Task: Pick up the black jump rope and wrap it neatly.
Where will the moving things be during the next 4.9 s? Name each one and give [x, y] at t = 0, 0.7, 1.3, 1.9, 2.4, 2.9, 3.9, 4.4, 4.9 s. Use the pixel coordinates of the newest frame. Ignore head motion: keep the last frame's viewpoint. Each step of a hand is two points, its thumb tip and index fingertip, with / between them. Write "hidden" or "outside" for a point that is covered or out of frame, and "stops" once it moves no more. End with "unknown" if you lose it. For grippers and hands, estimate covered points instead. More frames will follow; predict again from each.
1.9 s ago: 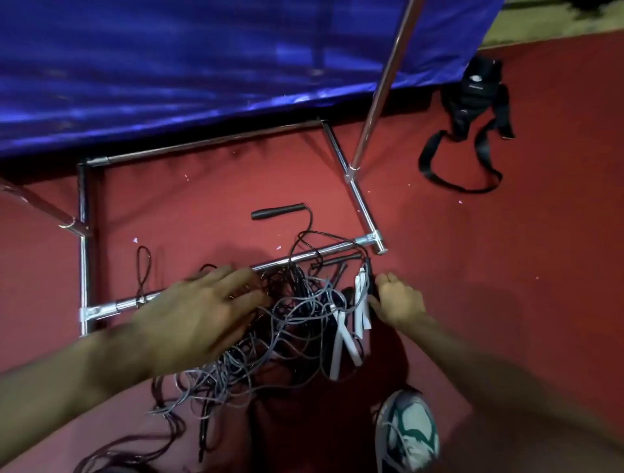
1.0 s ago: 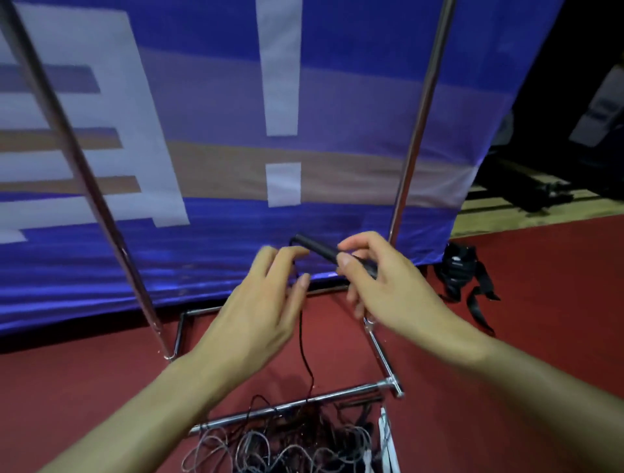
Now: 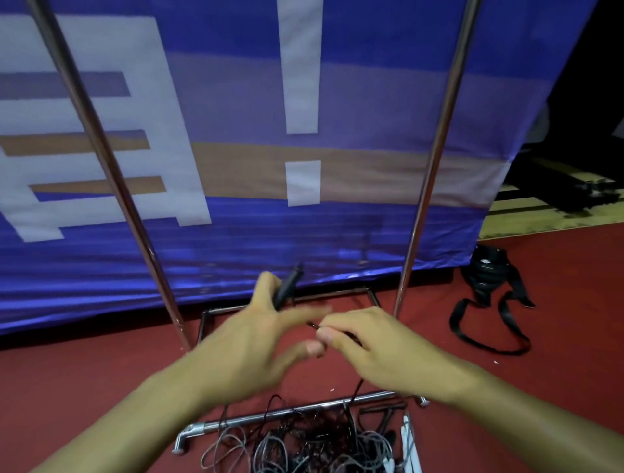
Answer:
black jump rope: [286, 291] [309, 310] [295, 307] [276, 294] [240, 293] [233, 287] [279, 295] [285, 299] [302, 311]
left hand: [320, 344]/[328, 315] [336, 349]/[330, 349] [315, 348]/[307, 350] [296, 352]/[299, 322] [255, 366]/[265, 312] [242, 323]/[239, 320] [288, 325]/[267, 345] [296, 329]/[281, 354] [312, 344]/[303, 361]
right hand: [321, 332]/[328, 356] [322, 322]/[324, 336] [303, 328]/[309, 351] [300, 333]/[313, 361] [310, 330]/[326, 350] [328, 312]/[341, 336] [309, 331]/[335, 351] [303, 325]/[331, 349] [306, 336]/[325, 362]

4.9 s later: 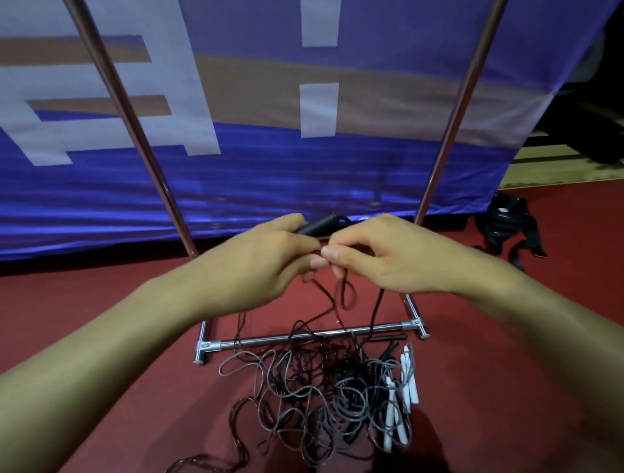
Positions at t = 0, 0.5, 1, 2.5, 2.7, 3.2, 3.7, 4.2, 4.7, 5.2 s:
black jump rope: [318, 227] [295, 210] [308, 217] [292, 226] [221, 193] [220, 201] [276, 215] [241, 201] [228, 193] [240, 204]
left hand: [328, 258]/[317, 275] [322, 271]/[312, 233] [318, 250]/[299, 258] [301, 263]/[290, 275] [237, 233]/[231, 235] [234, 227]/[217, 244] [294, 266]/[293, 257] [259, 280]/[264, 212] [252, 239]/[256, 223] [256, 246]/[244, 238]
right hand: [321, 250]/[339, 277] [337, 251]/[349, 270] [345, 259]/[373, 279] [301, 249]/[317, 273] [336, 264]/[356, 279] [327, 268]/[348, 286] [312, 237]/[325, 265] [329, 246]/[356, 270] [355, 267]/[383, 288] [362, 257]/[388, 277]

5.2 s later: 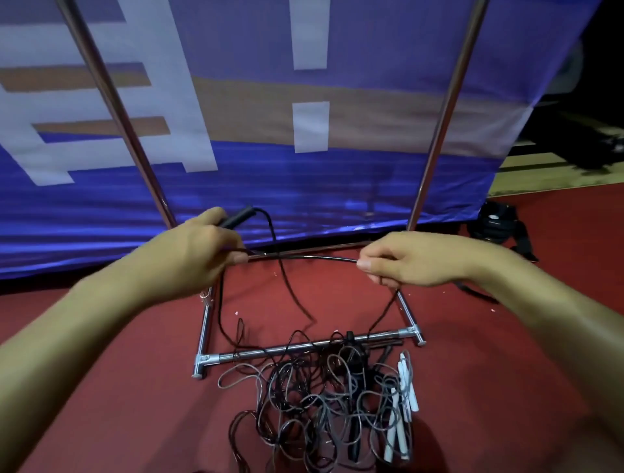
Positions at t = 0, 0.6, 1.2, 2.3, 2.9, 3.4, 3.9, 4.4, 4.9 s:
black jump rope: [237, 218] [280, 227] [189, 184] [301, 271] [288, 237] [304, 283] [312, 302] [299, 283] [318, 302]
left hand: [252, 257]/[241, 250] [300, 288]/[311, 245] [207, 202]/[211, 221] [313, 251]/[321, 237] [292, 216]/[296, 211] [303, 260]/[299, 212] [304, 308]/[299, 323] [292, 292]/[283, 299] [312, 312]/[299, 318]
right hand: [353, 265]/[378, 283] [327, 258]/[352, 285] [339, 270]/[362, 290] [340, 199]/[343, 216] [280, 261]/[279, 236] [311, 301]/[321, 300] [327, 303]/[329, 301] [340, 281]/[357, 285] [321, 263]/[335, 279]

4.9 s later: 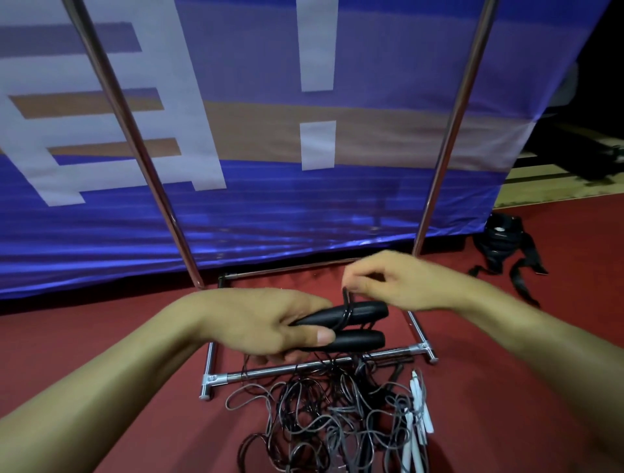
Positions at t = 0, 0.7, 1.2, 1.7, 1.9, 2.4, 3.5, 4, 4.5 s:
black jump rope: [336, 325] [300, 275] [306, 306] [309, 305] [306, 306] [312, 314] [318, 287] [298, 258] [317, 307]
left hand: [331, 336]/[318, 341] [296, 286]/[292, 290] [303, 314]/[297, 312] [304, 315]/[304, 319] [303, 318]/[305, 316] [329, 330]/[318, 339] [330, 297]/[326, 310] [307, 267]/[292, 276] [330, 321]/[318, 325]
right hand: [338, 284]/[351, 300] [332, 304]/[335, 288] [375, 261]/[369, 264] [335, 302]/[350, 309] [332, 297]/[312, 268] [323, 313]/[325, 308] [328, 279]/[312, 288] [321, 299]/[323, 304] [329, 297]/[340, 296]

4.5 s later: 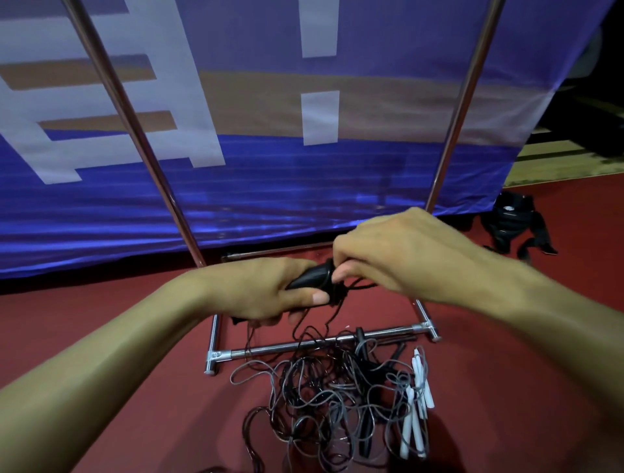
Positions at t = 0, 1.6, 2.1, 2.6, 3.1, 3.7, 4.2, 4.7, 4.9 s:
black jump rope: [317, 283] [296, 220] [317, 287] [341, 320] [354, 314] [337, 253] [346, 257] [338, 261] [343, 250]
left hand: [330, 298]/[318, 302] [308, 229]/[300, 221] [326, 301]/[318, 297] [349, 339]/[310, 351] [370, 327]/[322, 338] [352, 263]/[348, 227] [364, 279]/[363, 241] [369, 269]/[349, 239] [367, 261]/[347, 232]
right hand: [329, 272]/[341, 272] [333, 253]/[338, 255] [337, 294]/[329, 292] [338, 290]/[339, 293] [337, 287]/[345, 292] [344, 249]/[331, 264] [343, 264]/[330, 264] [348, 259]/[327, 250] [343, 244]/[328, 251]

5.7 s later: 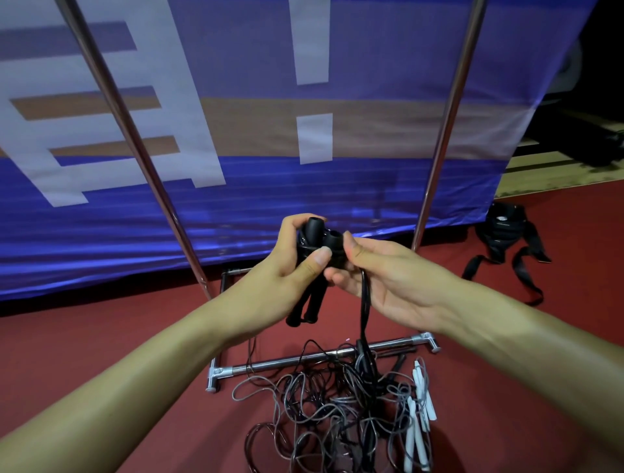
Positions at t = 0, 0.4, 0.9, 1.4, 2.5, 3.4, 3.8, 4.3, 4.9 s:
black jump rope: [317, 263] [316, 260] [316, 249] [310, 287] [309, 258] [313, 243] [318, 254] [323, 272] [333, 305]
left hand: [325, 250]/[324, 227] [335, 236]/[327, 226] [331, 242]/[326, 227] [328, 288]/[302, 267] [311, 243]/[333, 249] [302, 227]/[310, 240] [317, 237]/[323, 248] [311, 265]/[316, 274] [329, 296]/[334, 300]
right hand: [343, 238]/[316, 249] [337, 239]/[315, 254] [340, 229]/[324, 251] [322, 259]/[314, 279] [330, 246]/[327, 252] [317, 261]/[326, 261] [326, 299]/[338, 314] [354, 301]/[356, 304] [333, 281]/[330, 291]

